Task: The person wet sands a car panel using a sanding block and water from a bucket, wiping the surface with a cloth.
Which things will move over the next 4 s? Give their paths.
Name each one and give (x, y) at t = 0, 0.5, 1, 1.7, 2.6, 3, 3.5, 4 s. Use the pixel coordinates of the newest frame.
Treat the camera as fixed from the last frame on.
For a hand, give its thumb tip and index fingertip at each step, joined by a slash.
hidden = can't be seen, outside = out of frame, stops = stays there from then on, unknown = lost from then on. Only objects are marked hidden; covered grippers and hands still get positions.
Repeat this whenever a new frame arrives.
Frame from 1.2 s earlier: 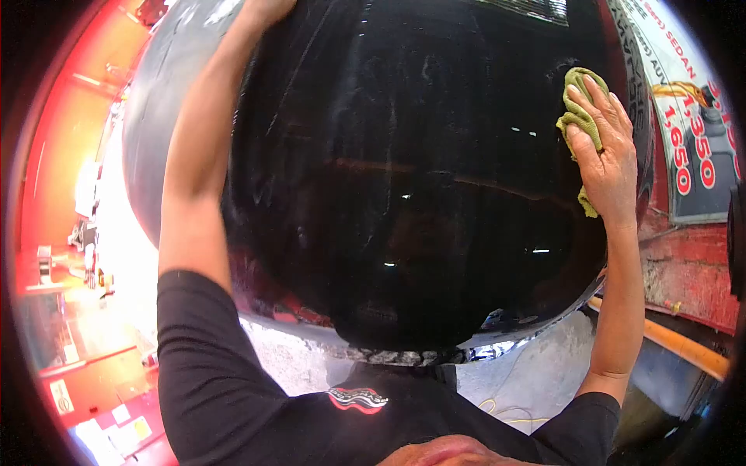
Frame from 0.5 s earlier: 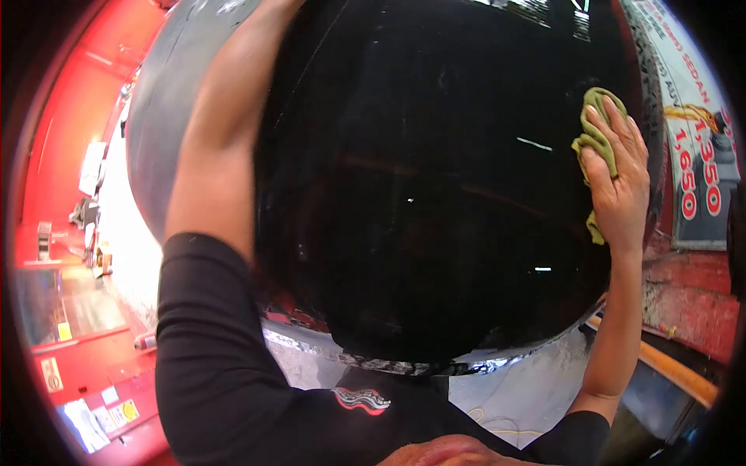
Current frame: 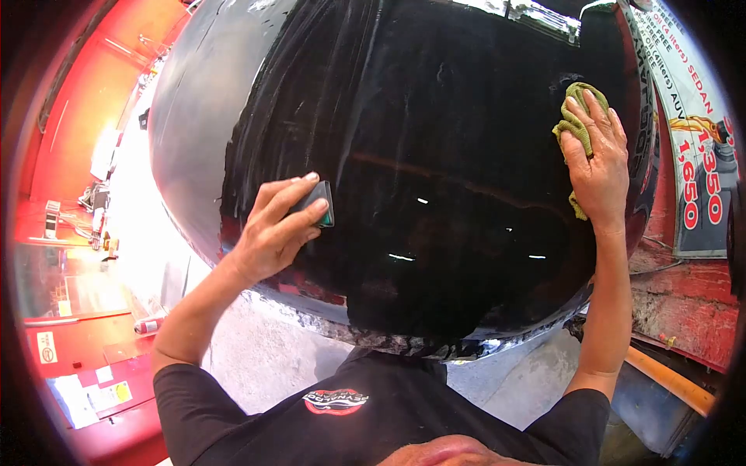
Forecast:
green cloth: (578, 123) (578, 127) (577, 121) (577, 123) (613, 181) stops
dark sanding block with sandpaper: (315, 204) (376, 178) (447, 153) (482, 213) (568, 74) (556, 162) (565, 114) (570, 75)
left hand: (312, 209)/(330, 188) outside (430, 169)/(461, 149) (465, 220)/(499, 211) (568, 81)/(575, 72) (547, 171)/(567, 156) (581, 42)/(578, 39) (570, 85)/(573, 78)
right hand: (569, 133)/(569, 104) (571, 134)/(572, 103) (568, 133)/(573, 102) (571, 132)/(575, 101) (607, 188)/(618, 161) stops

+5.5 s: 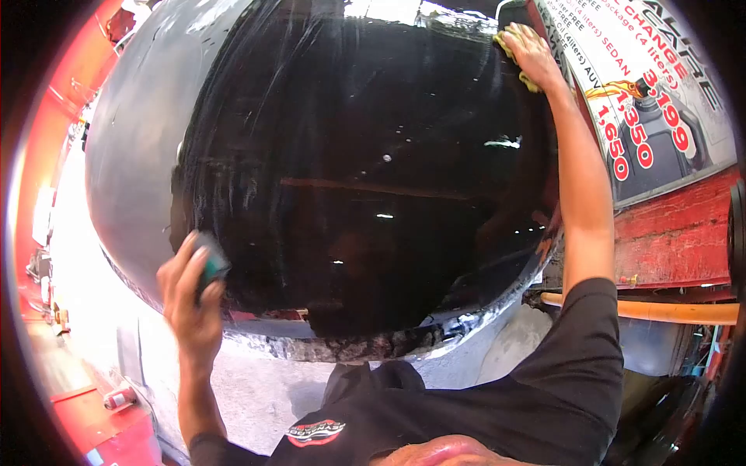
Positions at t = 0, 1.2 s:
green cloth: (513, 54) (451, 226)
dark sanding block with sandpaper: (210, 261) (504, 260)
left hand: (216, 279)/(208, 251) (492, 303)/(525, 275)
right hand: (510, 48)/(501, 34) (506, 275)/(498, 235)

